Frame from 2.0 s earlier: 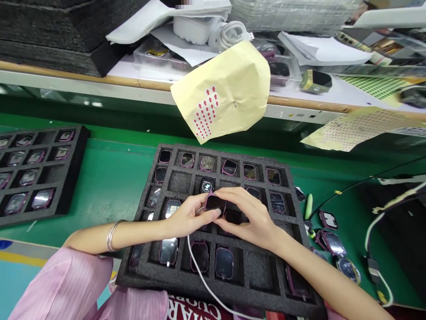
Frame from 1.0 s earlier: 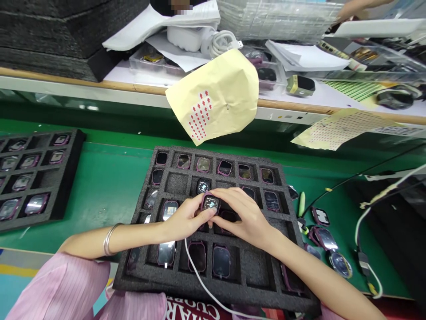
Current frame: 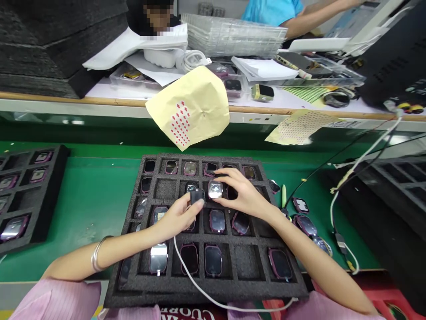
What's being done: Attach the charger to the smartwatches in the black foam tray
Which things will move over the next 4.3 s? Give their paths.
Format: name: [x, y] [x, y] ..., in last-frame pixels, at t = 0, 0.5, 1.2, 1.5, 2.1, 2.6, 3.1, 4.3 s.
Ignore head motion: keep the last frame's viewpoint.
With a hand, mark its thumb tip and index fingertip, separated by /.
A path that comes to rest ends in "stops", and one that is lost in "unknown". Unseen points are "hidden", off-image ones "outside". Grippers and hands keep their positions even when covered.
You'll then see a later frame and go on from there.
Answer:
black charger with white cable: [197, 196] [219, 190] [210, 203] [212, 201] [215, 199] [217, 196] [230, 194] hidden
purple smartwatch: [232, 191] [234, 193] [219, 200] [221, 202] [222, 204] [237, 191] [241, 192] [241, 192]
purple smartwatch: [254, 195] [254, 195] [254, 195] [254, 195] [254, 195] [256, 195] [258, 196] [232, 207]
left hand: [205, 200]/[202, 204] [229, 202]/[224, 196] [226, 204]/[227, 196] [229, 205]/[227, 205] [230, 208]/[228, 207] [229, 202]/[226, 203] [234, 210]/[235, 201] [242, 207]/[232, 213]
right hand: [216, 197]/[213, 182] [234, 202]/[236, 190] [225, 205]/[217, 192] [223, 211]/[219, 192] [222, 215]/[219, 196] [236, 199]/[235, 182] [257, 204]/[251, 191] [230, 219]/[229, 196]

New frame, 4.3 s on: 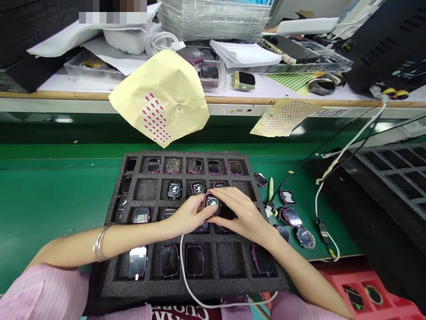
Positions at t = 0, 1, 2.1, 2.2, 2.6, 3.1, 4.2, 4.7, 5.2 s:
black charger with white cable: hidden hidden [214, 198] [213, 196] [210, 195] hidden [211, 206] hidden hidden
purple smartwatch: [212, 204] [215, 205] [242, 186] stops
purple smartwatch: [235, 166] [235, 166] [239, 167] [238, 166] [221, 196] [213, 201] [247, 200] [180, 209] [146, 224]
left hand: [222, 203]/[213, 209] [220, 207]/[221, 206] [228, 209]/[225, 200] [227, 208]/[223, 201] [225, 217]/[221, 201] [225, 204]/[215, 212] [227, 240]/[220, 200] [170, 208]/[169, 177] [155, 140]/[154, 132]
right hand: [211, 215]/[210, 192] [212, 217]/[211, 194] [236, 173]/[230, 162] [237, 172]/[231, 163] [225, 201]/[218, 184] [213, 210]/[206, 191] [243, 209]/[246, 183] [177, 224]/[175, 198] [150, 218]/[147, 194]

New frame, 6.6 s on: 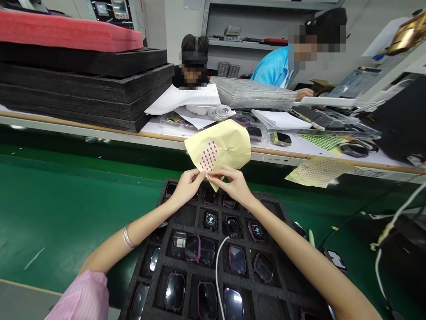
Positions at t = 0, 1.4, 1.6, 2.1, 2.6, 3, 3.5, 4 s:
purple smartwatch: [192, 248] [190, 246] [192, 248] [193, 252] [194, 248] [202, 239] [203, 250] [203, 250]
light green pry stick: [311, 237] [311, 237] [311, 237] [311, 237] [311, 237] [311, 242] [324, 235] [317, 232]
left hand: [209, 170]/[212, 176] [194, 263]/[194, 234] [196, 261]/[195, 238] [194, 261]/[193, 242] [201, 251]/[198, 228] [197, 224]/[206, 234] [197, 235]/[212, 243] [194, 234]/[210, 243]
right hand: [210, 178]/[206, 174] [209, 235]/[209, 234] [197, 237]/[200, 240] [195, 238]/[197, 232] [308, 233]/[312, 230] [308, 236]/[310, 229] [339, 231]/[329, 224] [333, 229]/[325, 219]

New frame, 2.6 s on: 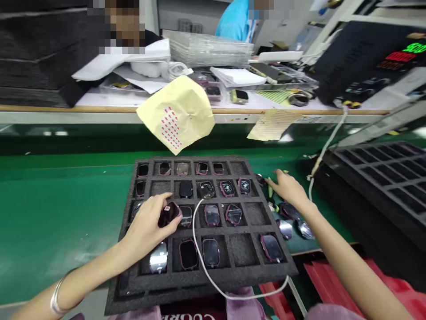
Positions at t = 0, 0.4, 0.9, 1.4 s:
purple smartwatch: [169, 213] [172, 203] [170, 210] [170, 211]
light green pry stick: [270, 189] [269, 184] [276, 176] [270, 174]
left hand: [177, 214]/[174, 196] [167, 192]/[179, 198] [166, 200]/[183, 204] [162, 200]/[180, 205]
right hand: [267, 178]/[270, 175] [268, 181]/[270, 174] [288, 170]/[283, 166] [284, 169]/[279, 163]

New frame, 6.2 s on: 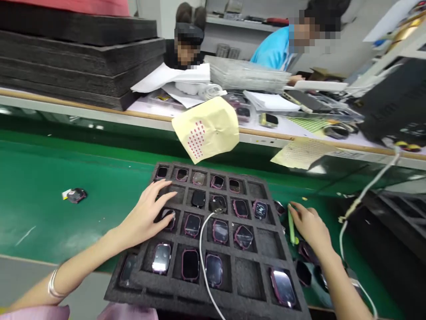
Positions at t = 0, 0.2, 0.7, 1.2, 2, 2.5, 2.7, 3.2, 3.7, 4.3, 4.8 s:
black charger with white cable: [218, 205] [218, 205] [212, 209] [209, 206] [221, 204] [211, 209] hidden hidden hidden hidden [217, 205]
purple smartwatch: [234, 186] [234, 186] [234, 186] [235, 187] [238, 189] [219, 207] [219, 212] [220, 214] [221, 214] [220, 213] [229, 201]
left hand: [169, 211]/[176, 193] [190, 191]/[195, 182] [216, 216]/[212, 209] [218, 212]/[211, 203] [228, 215]/[227, 210] [228, 213]/[224, 210] [228, 215]/[224, 214] [228, 217]/[224, 217] [228, 218]/[224, 219] [228, 219]/[221, 221] [229, 222]/[227, 209]

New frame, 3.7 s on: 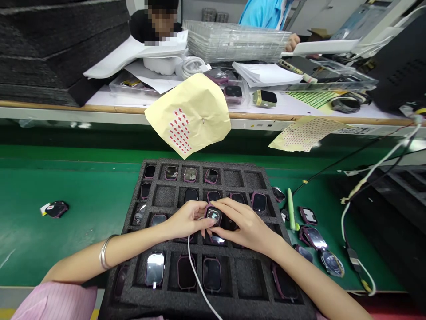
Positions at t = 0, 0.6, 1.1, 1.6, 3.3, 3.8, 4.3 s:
black charger with white cable: hidden hidden [210, 204] [187, 194] hidden hidden hidden
purple smartwatch: [57, 209] [57, 209] [57, 209] [57, 209] [57, 209] [54, 204] [82, 193]
purple smartwatch: [214, 215] [213, 215] [222, 200] [223, 174] stops
purple smartwatch: [212, 175] [212, 175] [212, 175] [212, 175] hidden hidden [201, 209]
left hand: [221, 221]/[219, 219] [221, 221]/[215, 221] [223, 224]/[221, 207] [198, 208]/[191, 199] [153, 232]/[154, 185] [68, 203]/[59, 199] [87, 197]/[87, 183]
right hand: [215, 224]/[209, 204] [214, 225]/[209, 203] [225, 203]/[223, 187] [223, 177]/[218, 168] unknown

